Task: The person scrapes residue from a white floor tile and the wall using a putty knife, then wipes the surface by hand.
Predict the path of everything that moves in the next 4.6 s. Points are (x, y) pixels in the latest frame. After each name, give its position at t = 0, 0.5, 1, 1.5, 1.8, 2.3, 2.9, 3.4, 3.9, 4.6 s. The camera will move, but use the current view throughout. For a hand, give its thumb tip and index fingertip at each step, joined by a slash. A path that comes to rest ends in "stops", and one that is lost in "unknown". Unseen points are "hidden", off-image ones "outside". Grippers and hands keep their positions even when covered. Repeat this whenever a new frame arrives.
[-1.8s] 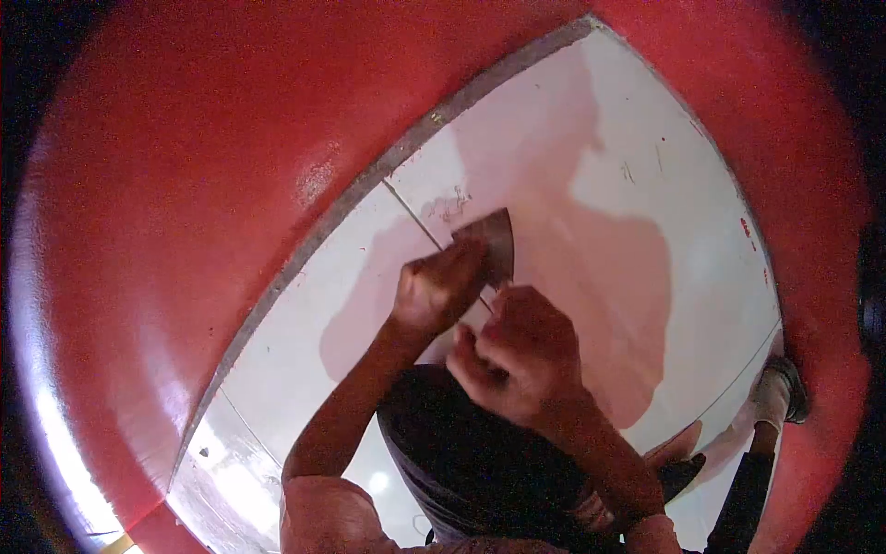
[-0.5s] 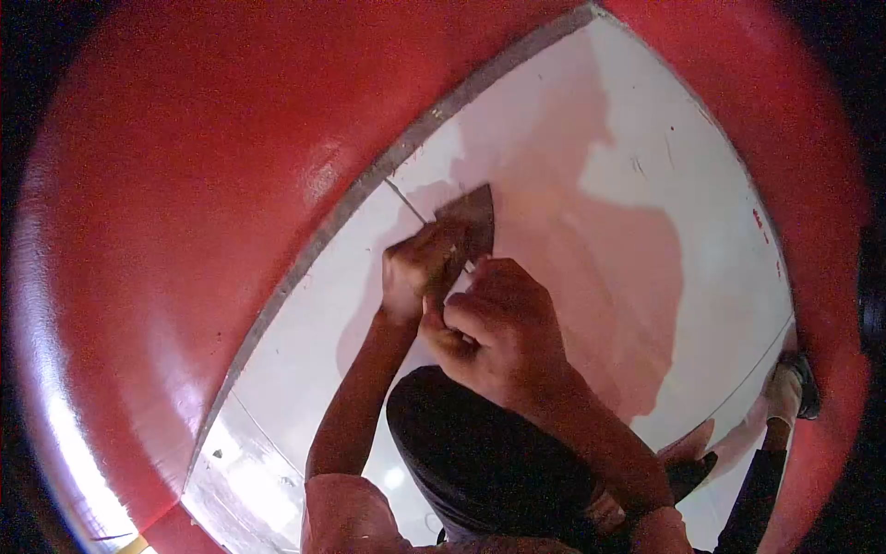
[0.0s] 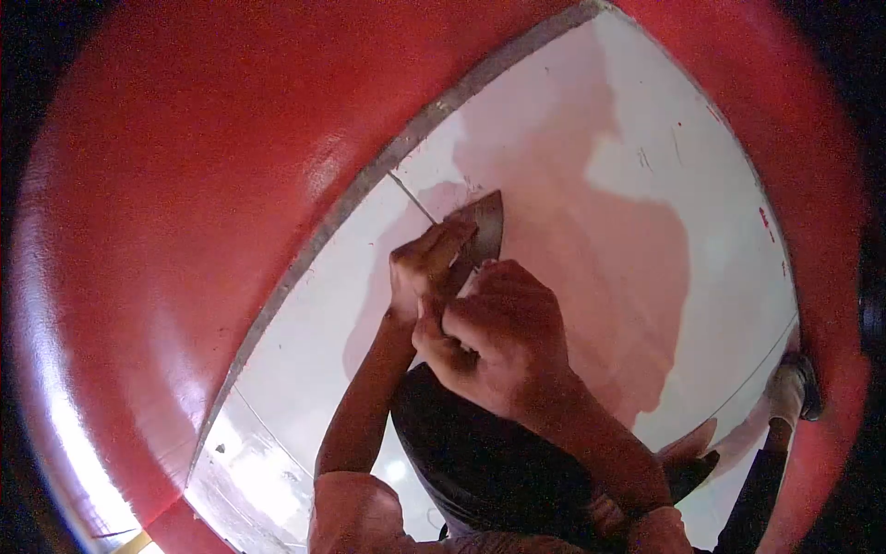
metal putty knife with yellow handle: (485, 241) (475, 219) (508, 236) (523, 226) (536, 239) (513, 227) (546, 256) (511, 244) (513, 234) (535, 244)
left hand: (469, 250)/(466, 222) (471, 235)/(469, 204) (481, 263)/(496, 227) (501, 248)/(514, 216) (503, 243)/(519, 213) (493, 245)/(504, 211) (523, 277)/(533, 229) (502, 282)/(505, 231) (498, 261)/(505, 208) (512, 259)/(523, 212)
right hand: (421, 312)/(466, 341) (424, 303)/(467, 336) (464, 331)/(490, 355) (473, 309)/(508, 344) (476, 301)/(511, 338) (450, 305)/(485, 336) (564, 325)/(563, 298) (492, 331)/(511, 299) (496, 309)/(512, 295) (506, 316)/(529, 283)

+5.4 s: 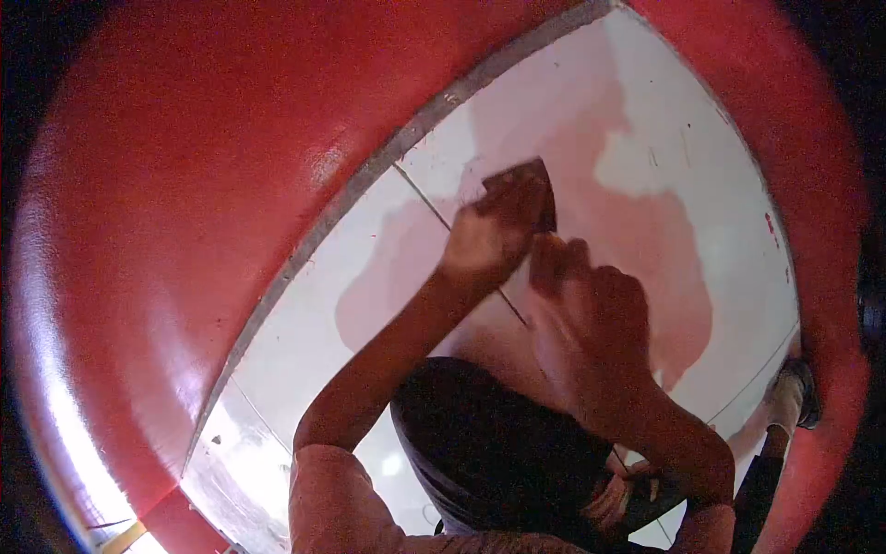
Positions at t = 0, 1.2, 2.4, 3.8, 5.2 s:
metal putty knife with yellow handle: (544, 211) (520, 240) (518, 249) (524, 201) (713, 229)
left hand: (532, 239)/(533, 189) (514, 267)/(513, 213) (509, 265)/(509, 212) (520, 231)/(523, 187) (584, 318)/(608, 247)
right hand: (538, 294)/(545, 258) (503, 324)/(524, 289) (494, 321)/(512, 281) (520, 286)/(530, 262) (717, 300)/(727, 275)

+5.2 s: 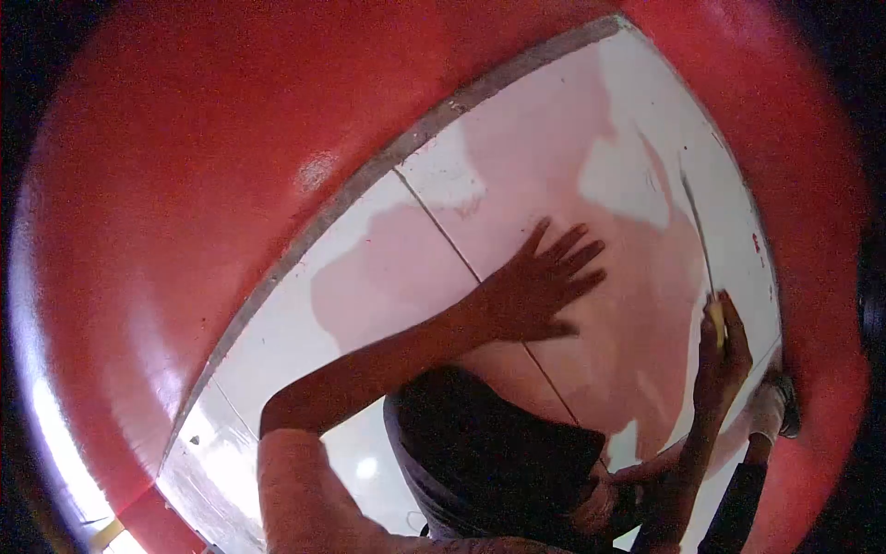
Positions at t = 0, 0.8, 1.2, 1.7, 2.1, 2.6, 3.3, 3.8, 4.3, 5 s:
metal putty knife with yellow handle: (703, 249) (701, 322) (688, 319) (680, 305) (685, 316) (665, 350) (646, 363) (618, 363) (635, 341) (611, 338)
left hand: (575, 330)/(601, 263) (609, 205)/(599, 138) (320, 333)/(292, 325) (426, 246)/(399, 205) (488, 295)/(497, 248) (513, 330)/(523, 278) (576, 327)/(602, 259) (564, 261)/(577, 230) (564, 248)/(573, 214) (562, 246)/(570, 211)
right hand: (704, 317)/(714, 293) (697, 377)/(705, 361) (682, 376)/(693, 359) (677, 368)/(684, 353) (686, 372)/(683, 356) (666, 400)/(676, 373) (650, 413)/(659, 388) (644, 421)/(647, 397) (678, 381)/(668, 357) (670, 377)/(657, 351)

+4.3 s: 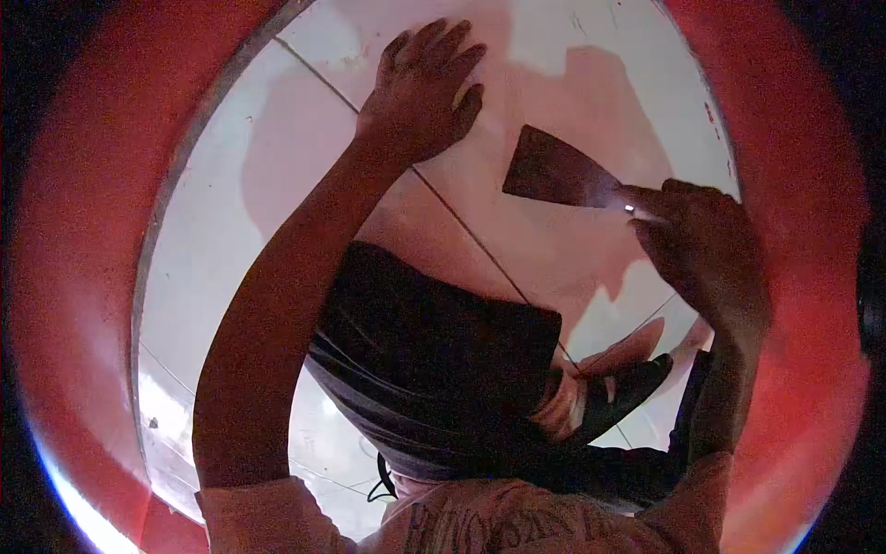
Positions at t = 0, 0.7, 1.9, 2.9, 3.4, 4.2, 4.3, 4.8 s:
metal putty knife with yellow handle: (579, 181) (546, 176) (717, 336) (730, 331) (725, 319) (737, 309) (732, 304) (721, 294)
left hand: (473, 86)/(480, 47) (470, 83)/(476, 45) (727, 281)/(690, 281) (757, 269)/(726, 264) (742, 275)/(714, 267) (753, 220)/(730, 223) (745, 231)/(719, 229) (740, 256)/(712, 257)
right hand: (643, 230)/(624, 201) (632, 223)/(609, 188) (688, 394)/(705, 376) (685, 385)/(708, 367) (682, 376)/(706, 357) (686, 366)/(712, 346) (681, 362)/(709, 343) (676, 358)/(703, 337)

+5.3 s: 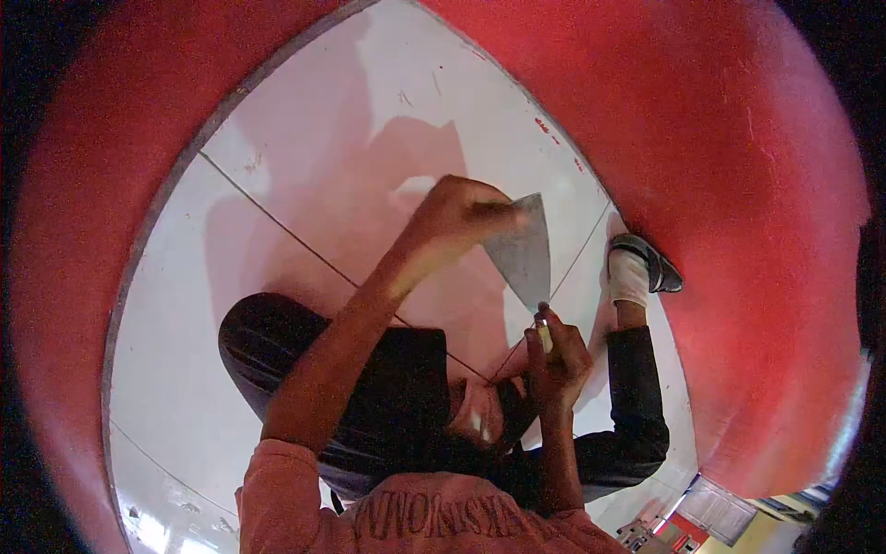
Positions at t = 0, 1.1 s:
metal putty knife with yellow handle: (529, 267) (548, 269)
left hand: (511, 206)/(503, 209) (479, 169)/(474, 187)

